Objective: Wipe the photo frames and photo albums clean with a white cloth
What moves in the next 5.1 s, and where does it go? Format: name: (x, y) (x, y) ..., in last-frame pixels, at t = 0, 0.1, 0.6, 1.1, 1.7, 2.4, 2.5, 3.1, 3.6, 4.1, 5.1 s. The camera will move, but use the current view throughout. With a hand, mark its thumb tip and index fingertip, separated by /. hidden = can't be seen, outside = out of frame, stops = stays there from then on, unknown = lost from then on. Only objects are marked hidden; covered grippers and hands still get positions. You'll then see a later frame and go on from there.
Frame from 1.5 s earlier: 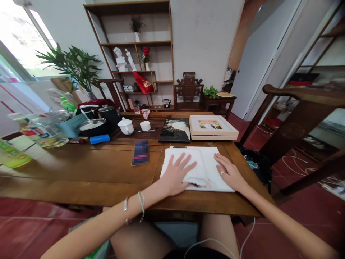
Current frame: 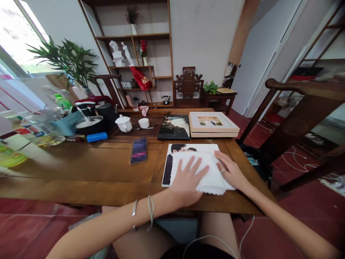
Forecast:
white cleaning cloth: (198, 171) (195, 160) (197, 161) (202, 178) (195, 156) (206, 147) (212, 147) (198, 149) (203, 185) (198, 159) (192, 152)
left hand: (201, 191)/(208, 167) (201, 176)/(206, 157) (204, 180)/(210, 160) (211, 199)/(216, 173) (198, 173)/(208, 158) (216, 154)/(212, 147) (223, 152)/(218, 148) (204, 161)/(208, 148) (213, 209)/(218, 180) (206, 176)/(210, 155) (196, 166)/(205, 150)

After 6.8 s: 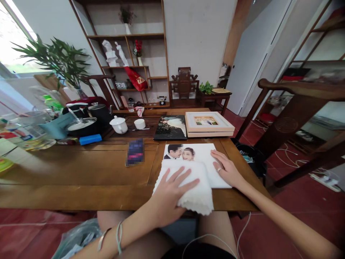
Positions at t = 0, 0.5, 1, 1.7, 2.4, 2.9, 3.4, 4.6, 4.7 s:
white cleaning cloth: (183, 183) (174, 145) (178, 185) (178, 147) (183, 164) (186, 161) (186, 162) (192, 163) (192, 155)
left hand: (178, 203)/(199, 180) (178, 156)/(184, 142) (174, 206)/(193, 179) (182, 159)/(188, 145) (186, 179)/(195, 160) (189, 177)/(198, 159) (189, 178)/(197, 159) (197, 179)/(204, 159) (198, 169)/(203, 152)

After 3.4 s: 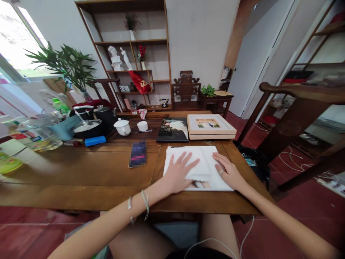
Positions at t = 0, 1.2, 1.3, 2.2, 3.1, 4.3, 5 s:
white cleaning cloth: (188, 164) (194, 165) (194, 157) (202, 179) (201, 161) (181, 187) (174, 157)
left hand: (191, 180)/(199, 161) (199, 181)/(206, 161) (200, 171)/(205, 154) (209, 198)/(215, 174) (203, 177)/(212, 159) (175, 207)/(197, 183) (173, 171)/(184, 154)
right hand: (216, 165)/(211, 156) (216, 165)/(211, 156) (217, 165)/(211, 157) (218, 166)/(211, 157) (221, 160)/(217, 151) (214, 165)/(210, 155) (212, 164)/(210, 154)

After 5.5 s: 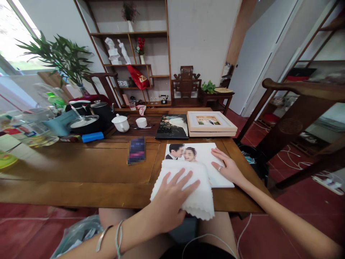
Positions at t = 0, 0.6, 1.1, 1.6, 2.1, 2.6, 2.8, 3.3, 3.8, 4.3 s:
white cleaning cloth: (183, 186) (173, 148) (181, 187) (173, 145) (186, 190) (174, 147) (173, 149) (181, 185) (182, 146) (191, 182)
left hand: (176, 207)/(199, 181) (171, 161)/(182, 146) (174, 209)/(197, 182) (174, 156)/(182, 142) (178, 211)/(201, 183) (176, 158)/(183, 143) (174, 162)/(183, 147) (176, 206)/(196, 179) (185, 157)/(191, 144) (198, 206)/(206, 177)

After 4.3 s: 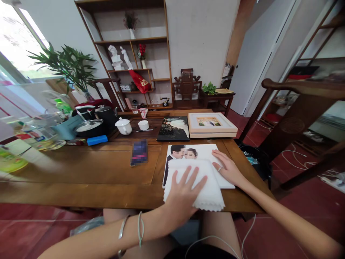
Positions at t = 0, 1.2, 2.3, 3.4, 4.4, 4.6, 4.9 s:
white cleaning cloth: (192, 182) (196, 173) (195, 147) (208, 145) (182, 160) (178, 147) (178, 146)
left hand: (200, 206)/(207, 178) (210, 189)/(209, 166) (193, 158)/(207, 149) (216, 147)/(217, 146) (185, 175)/(195, 158) (183, 157)/(190, 145) (182, 155)/(189, 143)

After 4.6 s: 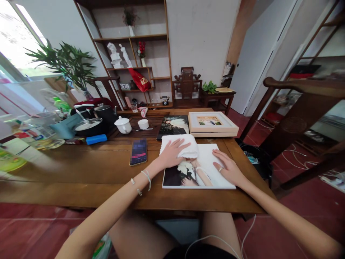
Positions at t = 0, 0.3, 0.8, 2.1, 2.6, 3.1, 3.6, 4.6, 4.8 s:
white cleaning cloth: (178, 147) (178, 146) (186, 183) (180, 176) (176, 146) (174, 167) (181, 164) (191, 166) (190, 149)
left hand: (183, 157)/(190, 144) (182, 154)/(189, 143) (187, 204)/(202, 179) (186, 197)/(194, 171) (181, 157)/(184, 144) (173, 183)/(187, 165) (194, 183)/(194, 158) (206, 186)/(206, 163) (203, 162)/(203, 146)

